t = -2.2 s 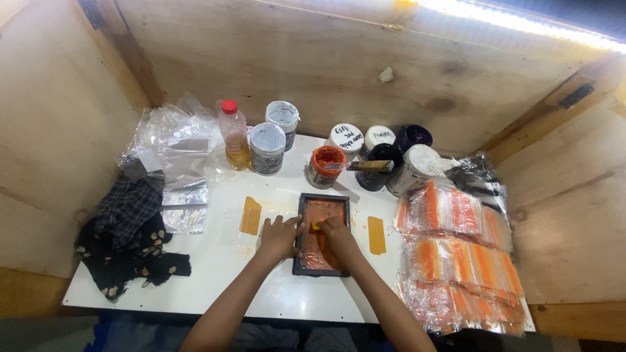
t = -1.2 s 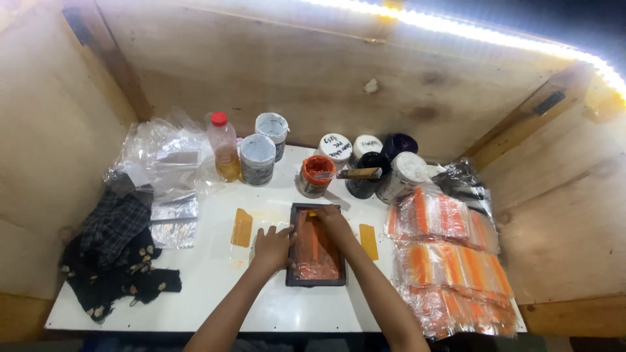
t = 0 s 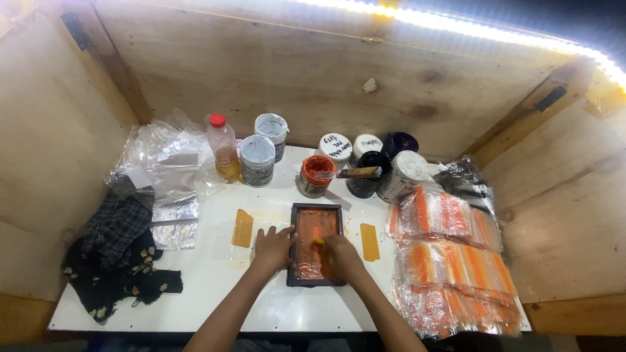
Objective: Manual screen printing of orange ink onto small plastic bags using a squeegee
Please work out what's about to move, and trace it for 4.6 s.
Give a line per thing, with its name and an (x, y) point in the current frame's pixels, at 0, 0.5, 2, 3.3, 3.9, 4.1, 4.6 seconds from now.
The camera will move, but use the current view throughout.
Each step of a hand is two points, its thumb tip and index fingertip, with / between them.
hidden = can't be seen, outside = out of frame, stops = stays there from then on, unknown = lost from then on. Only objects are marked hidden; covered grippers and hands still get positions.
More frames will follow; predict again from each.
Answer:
small yellow squeegee: (318, 243) (314, 226) (310, 240) (317, 233) (316, 260) (316, 228) (310, 222)
left hand: (293, 265)/(296, 238) (293, 265)/(296, 238) (293, 265)/(293, 234) (287, 263)/(293, 237) (287, 263)/(293, 238) (286, 262)/(293, 239) (285, 255)/(293, 240)
right hand: (319, 249)/(318, 243) (317, 236)/(315, 227) (315, 247)/(310, 239) (323, 240)/(319, 234) (325, 265)/(316, 261) (325, 233)/(319, 226) (317, 229)/(311, 222)

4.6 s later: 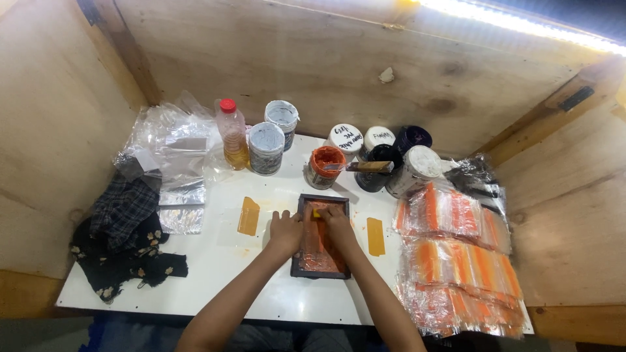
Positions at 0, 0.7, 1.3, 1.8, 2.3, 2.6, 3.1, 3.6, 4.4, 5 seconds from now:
small yellow squeegee: (317, 213) (322, 251) (327, 215) (325, 259) (322, 212) (318, 211) (318, 253) (326, 217) (323, 243) (321, 231)
left hand: (291, 244)/(299, 230) (298, 255)/(300, 230) (298, 246)/(300, 231) (296, 253)/(300, 230) (294, 245)/(300, 230) (294, 243)/(302, 230) (299, 252)/(301, 230) (296, 246)/(300, 229) (292, 252)/(299, 230) (292, 250)/(300, 229)
right hand: (324, 220)/(318, 213) (317, 261)/(316, 254) (332, 220)/(329, 214) (334, 269)/(325, 255) (330, 218)/(325, 209) (325, 216)/(320, 211) (322, 266)/(318, 249) (333, 221)/(327, 217) (331, 251)/(324, 241) (322, 238)/(319, 232)

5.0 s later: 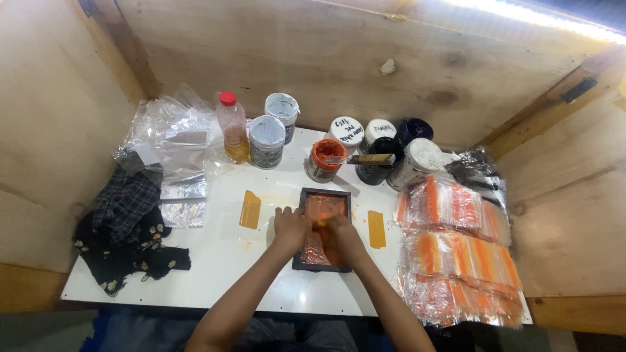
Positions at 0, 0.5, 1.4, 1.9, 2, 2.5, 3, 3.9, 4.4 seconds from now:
small yellow squeegee: (321, 224) (315, 209) (328, 219) (324, 206) (324, 209) (325, 246) (326, 223) (319, 233) (324, 234)
right hand: (322, 231)/(319, 225) (322, 212)/(316, 207) (326, 228)/(325, 222) (333, 213)/(327, 202) (329, 216)/(326, 207) (331, 252)/(325, 244) (330, 227)/(328, 221) (332, 245)/(320, 234) (327, 241)/(322, 233)

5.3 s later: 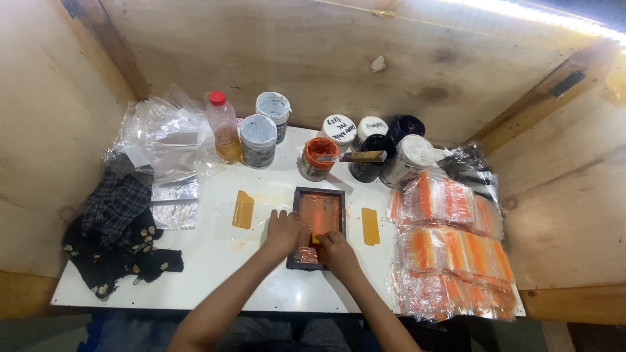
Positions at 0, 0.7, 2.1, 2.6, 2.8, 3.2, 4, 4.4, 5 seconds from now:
small yellow squeegee: (316, 239) (309, 204) (320, 206) (320, 250) (324, 245) (313, 199) (318, 250) (320, 200) (316, 236)
left hand: (288, 243)/(295, 230) (287, 247)/(299, 206) stops
right hand: (321, 246)/(317, 237) (315, 208)/(310, 202) (328, 213)/(322, 207) (330, 261)/(322, 247) (326, 253)/(324, 244) (320, 203)/(315, 199) (319, 261)/(313, 251) (325, 204)/(321, 196) (325, 245)/(318, 236)

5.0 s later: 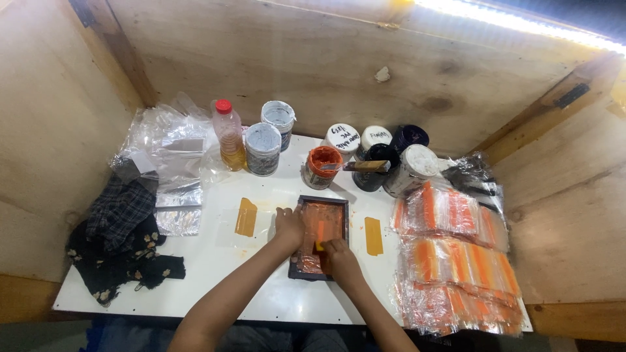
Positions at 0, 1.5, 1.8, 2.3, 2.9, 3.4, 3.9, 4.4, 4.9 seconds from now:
small yellow squeegee: (320, 245) (315, 260) (324, 242) (324, 220) (326, 255) (319, 210) (319, 251) (327, 226) (328, 225)
left hand: (290, 240)/(299, 218) (296, 262)/(302, 216) (291, 249)/(300, 219) (291, 247)/(300, 217) (297, 264)/(302, 220) (291, 250)/(302, 219) stops
right hand: (328, 256)/(321, 245) (322, 271)/(317, 254) (327, 250)/(323, 236) (329, 228)/(326, 219) (329, 265)/(327, 251) (327, 215)/(320, 207) (325, 258)/(321, 249) (335, 233)/(330, 227) (334, 228)/(330, 223)

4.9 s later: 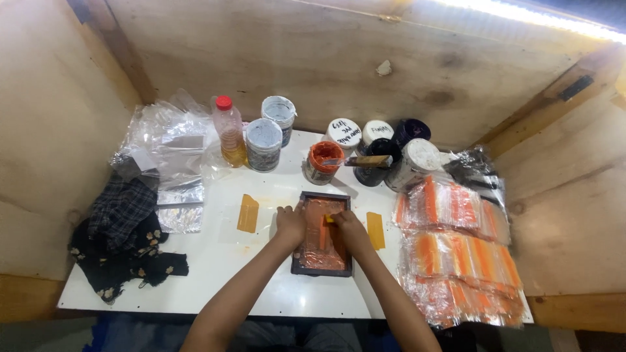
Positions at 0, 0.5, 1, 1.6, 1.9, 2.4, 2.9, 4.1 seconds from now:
small yellow squeegee: (330, 219) (330, 257) (320, 203) (319, 253) (322, 247) (316, 202) (314, 236) (323, 235)
left hand: (293, 240)/(301, 214) (293, 243)/(301, 215) (292, 243)/(304, 212) (298, 254)/(304, 213) (299, 250)/(304, 211) (294, 244)/(304, 211) (294, 243)/(303, 214) (293, 249)/(302, 231)
right hand: (336, 222)/(331, 217) (340, 261)/(332, 255) (322, 206)/(322, 200) (322, 263)/(319, 249) (321, 260)/(321, 246) (322, 205)/(317, 200) (319, 246)/(315, 237) (331, 244)/(326, 236)

